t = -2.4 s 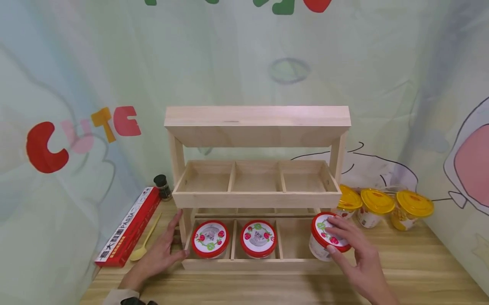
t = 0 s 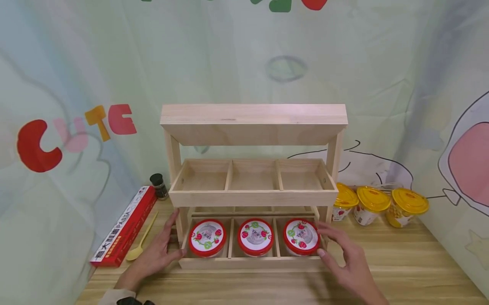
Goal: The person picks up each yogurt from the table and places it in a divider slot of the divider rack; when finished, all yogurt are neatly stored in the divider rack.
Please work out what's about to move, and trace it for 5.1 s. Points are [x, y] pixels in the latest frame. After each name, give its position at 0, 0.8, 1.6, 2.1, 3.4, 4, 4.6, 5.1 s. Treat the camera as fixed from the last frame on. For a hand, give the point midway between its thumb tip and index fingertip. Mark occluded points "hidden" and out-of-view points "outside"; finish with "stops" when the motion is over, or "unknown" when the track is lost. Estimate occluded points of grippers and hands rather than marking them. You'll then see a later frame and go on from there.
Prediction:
yellow-lidded peach yogurt cup: [343, 202] [343, 202] [343, 202] [343, 202] [342, 199] [341, 200] [341, 200] [347, 190]
right hand: [307, 239] [329, 225] [331, 213] [328, 205] [321, 200] [322, 201] [322, 200] [334, 190]

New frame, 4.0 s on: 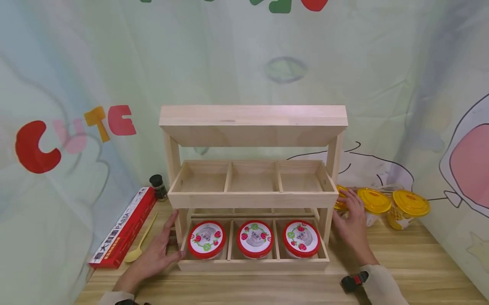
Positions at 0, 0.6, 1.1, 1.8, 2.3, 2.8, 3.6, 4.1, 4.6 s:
yellow-lidded peach yogurt cup: [342, 202] [342, 202] [348, 191] [356, 180] [361, 176] [364, 169] [359, 166] [340, 165] [315, 164]
right hand: [322, 202] [322, 202] [334, 192] [344, 181] [350, 176] [355, 169] [352, 166] [334, 165] [308, 162]

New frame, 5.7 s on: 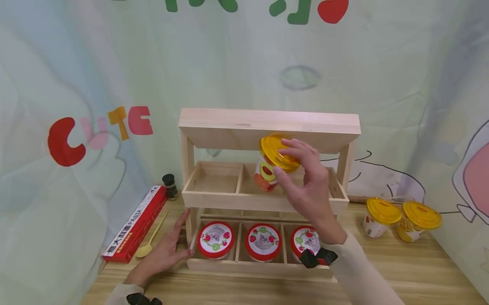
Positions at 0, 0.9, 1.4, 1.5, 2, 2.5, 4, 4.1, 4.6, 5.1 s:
yellow-lidded peach yogurt cup: [275, 163] [234, 163] [225, 164] [224, 165] [220, 172] stops
right hand: [269, 160] [226, 160] [214, 162] [213, 163] [209, 173] [207, 174] [273, 181] [280, 181] [318, 184] [357, 183]

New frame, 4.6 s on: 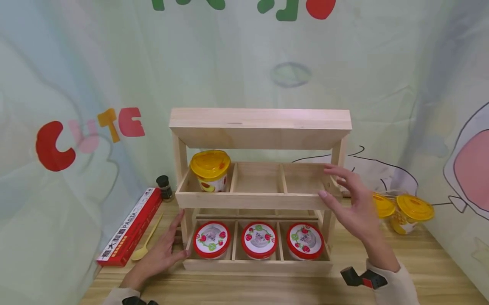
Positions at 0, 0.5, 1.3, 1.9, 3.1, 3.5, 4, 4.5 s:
yellow-lidded strawberry yogurt cup: [381, 208] [381, 208] [381, 208] [381, 208] [371, 208] [370, 207] [372, 197] [372, 188]
right hand: [312, 181] [350, 179] [364, 186] [365, 194] [356, 201] [356, 199] [358, 191] [359, 184]

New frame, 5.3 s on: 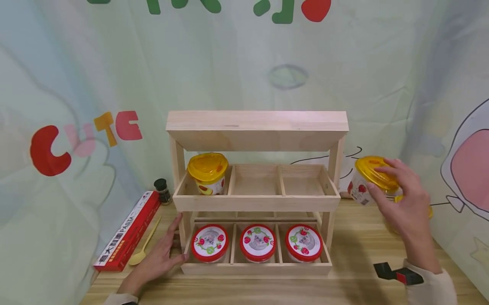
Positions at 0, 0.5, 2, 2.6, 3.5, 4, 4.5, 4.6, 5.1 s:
yellow-lidded strawberry yogurt cup: [371, 180] [372, 176] [305, 167] [277, 167] [256, 175] stops
right hand: [361, 176] [363, 171] [296, 163] [268, 164] [246, 179] [253, 177] [286, 177] [293, 177] [331, 173]

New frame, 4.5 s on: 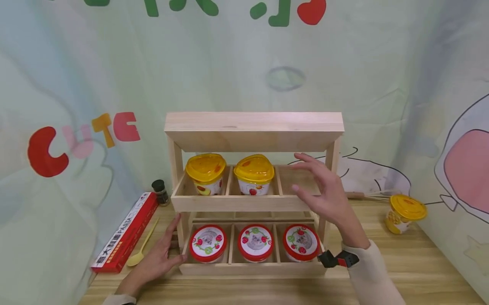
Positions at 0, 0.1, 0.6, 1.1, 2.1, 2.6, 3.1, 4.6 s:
right hand: [283, 177] [290, 177] [328, 172] [357, 175] [398, 187] [399, 197] [389, 204] [386, 205]

